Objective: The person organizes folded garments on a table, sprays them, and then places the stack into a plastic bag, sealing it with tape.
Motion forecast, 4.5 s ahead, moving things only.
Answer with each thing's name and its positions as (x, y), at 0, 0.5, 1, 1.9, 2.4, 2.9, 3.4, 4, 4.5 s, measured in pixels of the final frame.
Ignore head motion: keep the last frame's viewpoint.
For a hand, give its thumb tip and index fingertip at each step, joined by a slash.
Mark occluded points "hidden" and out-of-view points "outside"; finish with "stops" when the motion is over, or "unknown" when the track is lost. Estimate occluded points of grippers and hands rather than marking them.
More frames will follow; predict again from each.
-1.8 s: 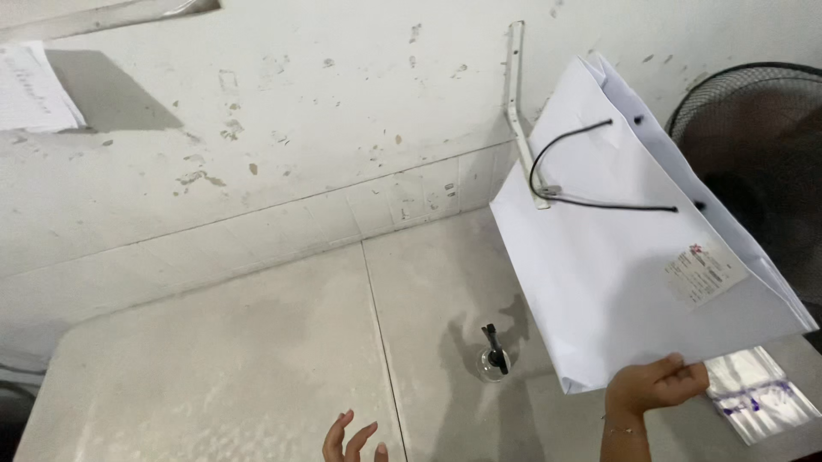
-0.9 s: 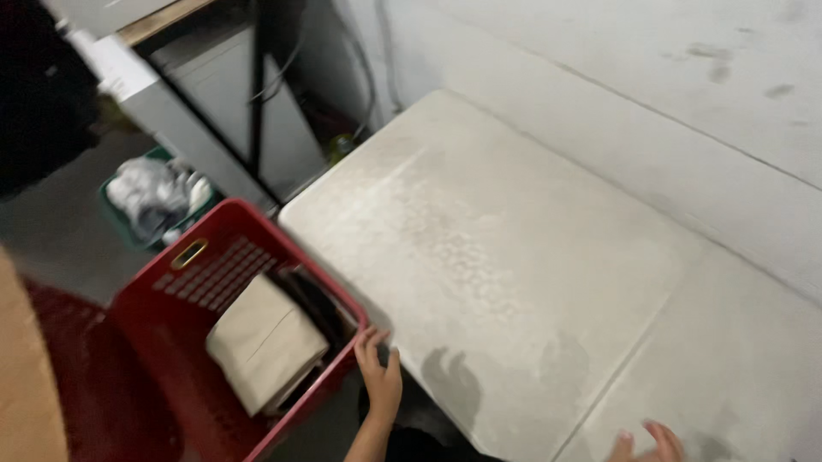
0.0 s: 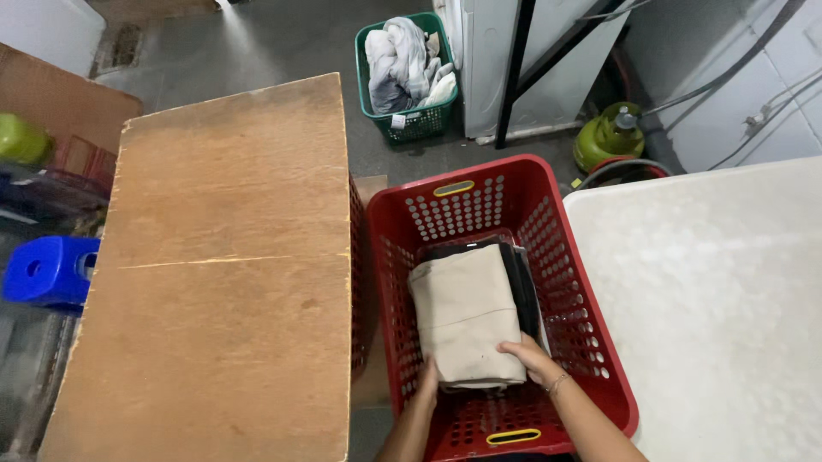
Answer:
folded beige trousers: (467, 316) (508, 308) (707, 262) (686, 265) stops
folded black trousers: (519, 282) (519, 282) (519, 282) (475, 311) (478, 301) (518, 340) (791, 291) outside outside
folded dark brown garment: hidden hidden hidden hidden hidden (480, 274) (480, 274) (480, 274) (473, 305)
left hand: (429, 359)/(427, 363) (449, 363)/(478, 349) (633, 318)/(592, 284) (464, 381)/(437, 367) (462, 355)/(461, 356) (467, 304)/(484, 317) (763, 185)/(677, 166) (519, 265)/(505, 247) (469, 362)/(447, 366)
right hand: (500, 354)/(500, 341) (558, 342)/(544, 303) (795, 324)/(789, 289) (493, 381)/(497, 382) (501, 338)/(498, 337) (568, 356)/(577, 324) outside (796, 382)/(814, 384) (543, 338)/(541, 328)

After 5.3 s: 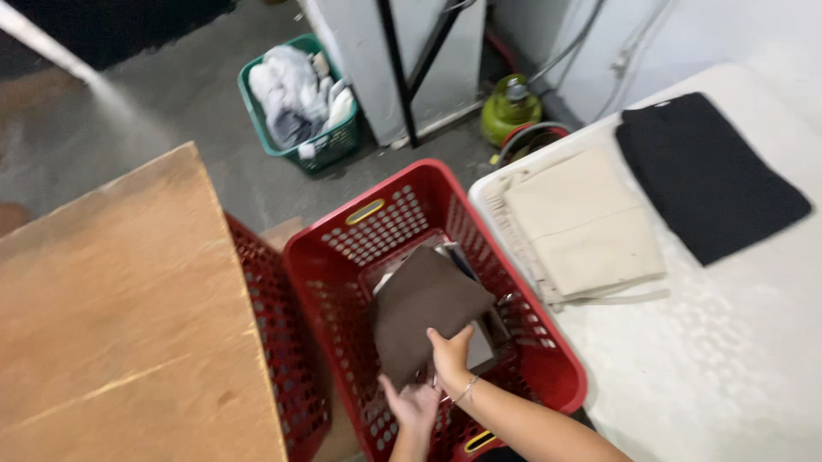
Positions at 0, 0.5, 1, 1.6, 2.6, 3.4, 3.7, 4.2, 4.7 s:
folded dark brown garment: (424, 312) (593, 362) (634, 366) (682, 371) stops
folded white shirt with olive garment beneath: (478, 344) (478, 344) (478, 344) (437, 304) (434, 331) outside outside (785, 320) (785, 320)
folded dark shorts with blue underwear stack: hidden hidden hidden hidden (470, 302) (470, 302) (470, 302) (470, 302) (446, 321)
left hand: (385, 379)/(409, 360) (472, 333)/(467, 318) (448, 350)/(431, 340) (428, 373)/(419, 385) (382, 387)/(406, 376) (810, 372)/(747, 335) (677, 372)/(667, 345) (426, 359)/(420, 352) (431, 345)/(417, 343)
right hand: (434, 337)/(457, 329) (698, 431)/(720, 391) unknown

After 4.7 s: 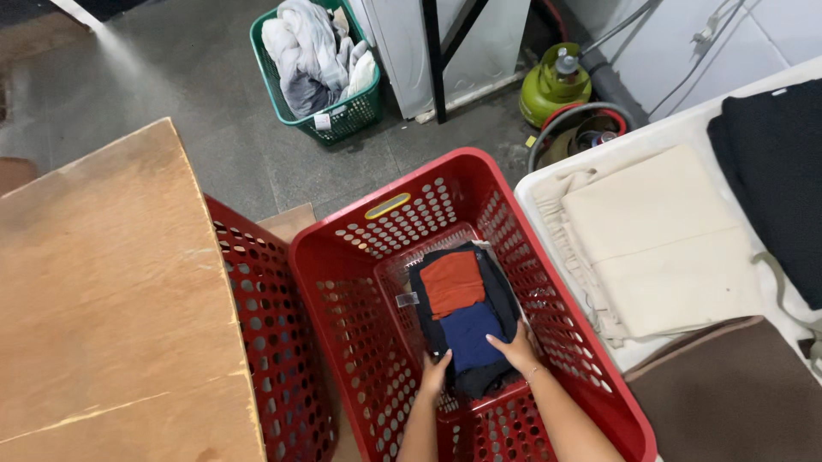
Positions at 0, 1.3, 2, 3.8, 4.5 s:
folded dark shorts with blue underwear stack: (470, 331) (477, 363) outside hidden outside
orange underwear: (452, 282) (452, 307) (508, 447) (416, 328) outside
left hand: (451, 357)/(434, 350) (462, 382)/(450, 366) outside (458, 457)/(463, 444) outside
right hand: (490, 342)/(523, 325) (493, 379)/(491, 345) outside (424, 323)/(428, 313) outside

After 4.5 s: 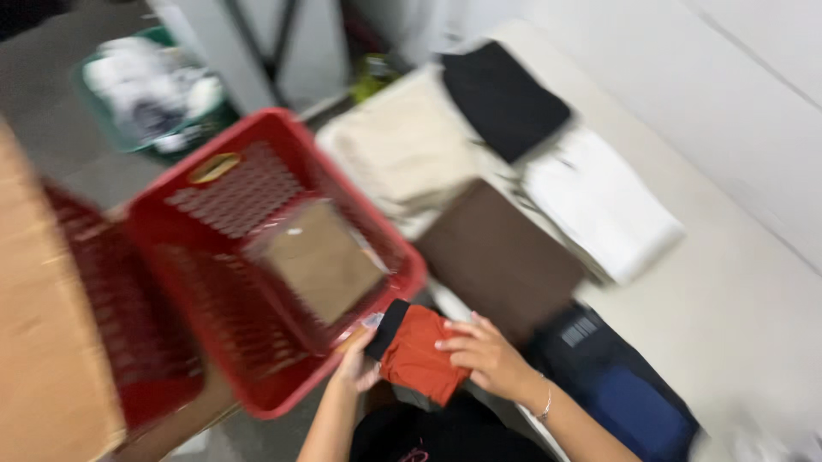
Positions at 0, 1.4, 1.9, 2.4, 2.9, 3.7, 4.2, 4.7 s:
orange underwear: (419, 350) hidden hidden hidden hidden (596, 393) stops
folded tan T-shirt stack: (321, 261) (324, 270) (338, 276) (333, 269) (315, 261) (662, 357) (671, 344) (714, 350)
left hand: (377, 338)/(395, 326) (312, 309)/(304, 305) (339, 317)/(327, 329) (316, 316)/(328, 317) (342, 315)/(350, 308) (614, 317)/(608, 293) (623, 317)/(620, 293) (634, 328)/(642, 349)
right hand: (463, 366)/(458, 374) (360, 265)/(357, 259) (349, 306)/(356, 308) (341, 292)/(343, 289) (306, 249)/(319, 233) (778, 437)/(774, 413) (735, 404)/(743, 408) outside

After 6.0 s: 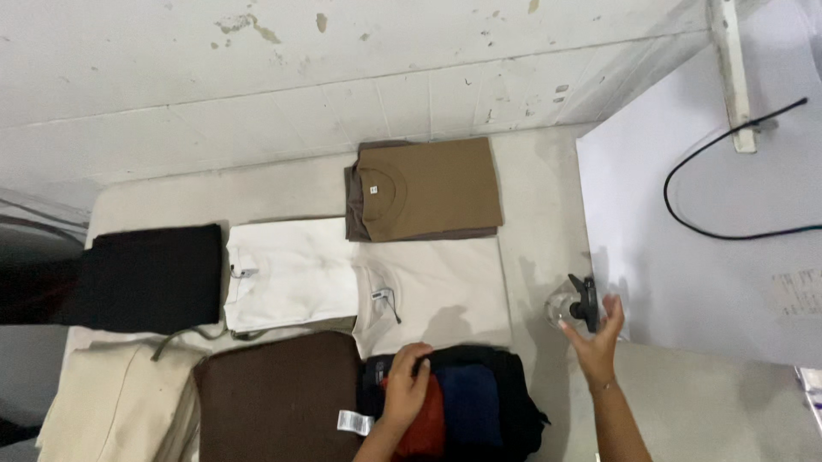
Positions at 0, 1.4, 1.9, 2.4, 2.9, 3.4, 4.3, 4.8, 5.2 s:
clear spray bottle with black trigger: (572, 303) outside outside outside outside outside outside outside outside
folded dark brown garment: (279, 400) (279, 400) (279, 400) (279, 400) (279, 400) (297, 398) (273, 426) (285, 396) (286, 392)
left hand: (424, 367)/(431, 355) outside outside outside outside outside outside outside outside
right hand: (566, 333)/(612, 308) outside outside outside outside outside outside outside outside/(427, 445)

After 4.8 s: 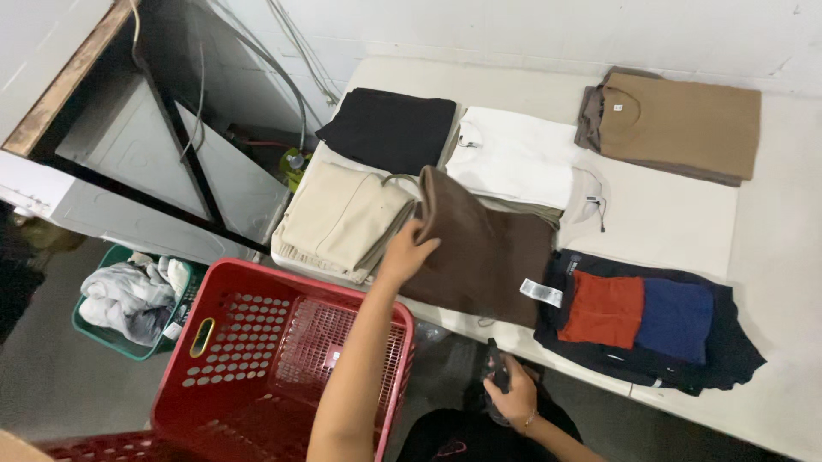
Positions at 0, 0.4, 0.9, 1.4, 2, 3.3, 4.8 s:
clear spray bottle with black trigger: (498, 385) (621, 350) (764, 297) (751, 197) (808, 226) (719, 227) (554, 279)
left hand: (435, 252)/(424, 243) (399, 295)/(391, 284) (488, 277)/(485, 269) (603, 212)/(614, 208) (742, 189)/(752, 175) (590, 206)/(602, 199) (465, 189)/(453, 192)
right hand: (490, 383)/(496, 364) (619, 331)/(626, 319) (746, 276)/(737, 262) (744, 190)/(735, 180) (805, 213)/(821, 189) (701, 226)/(680, 212) (552, 269)/(558, 251)

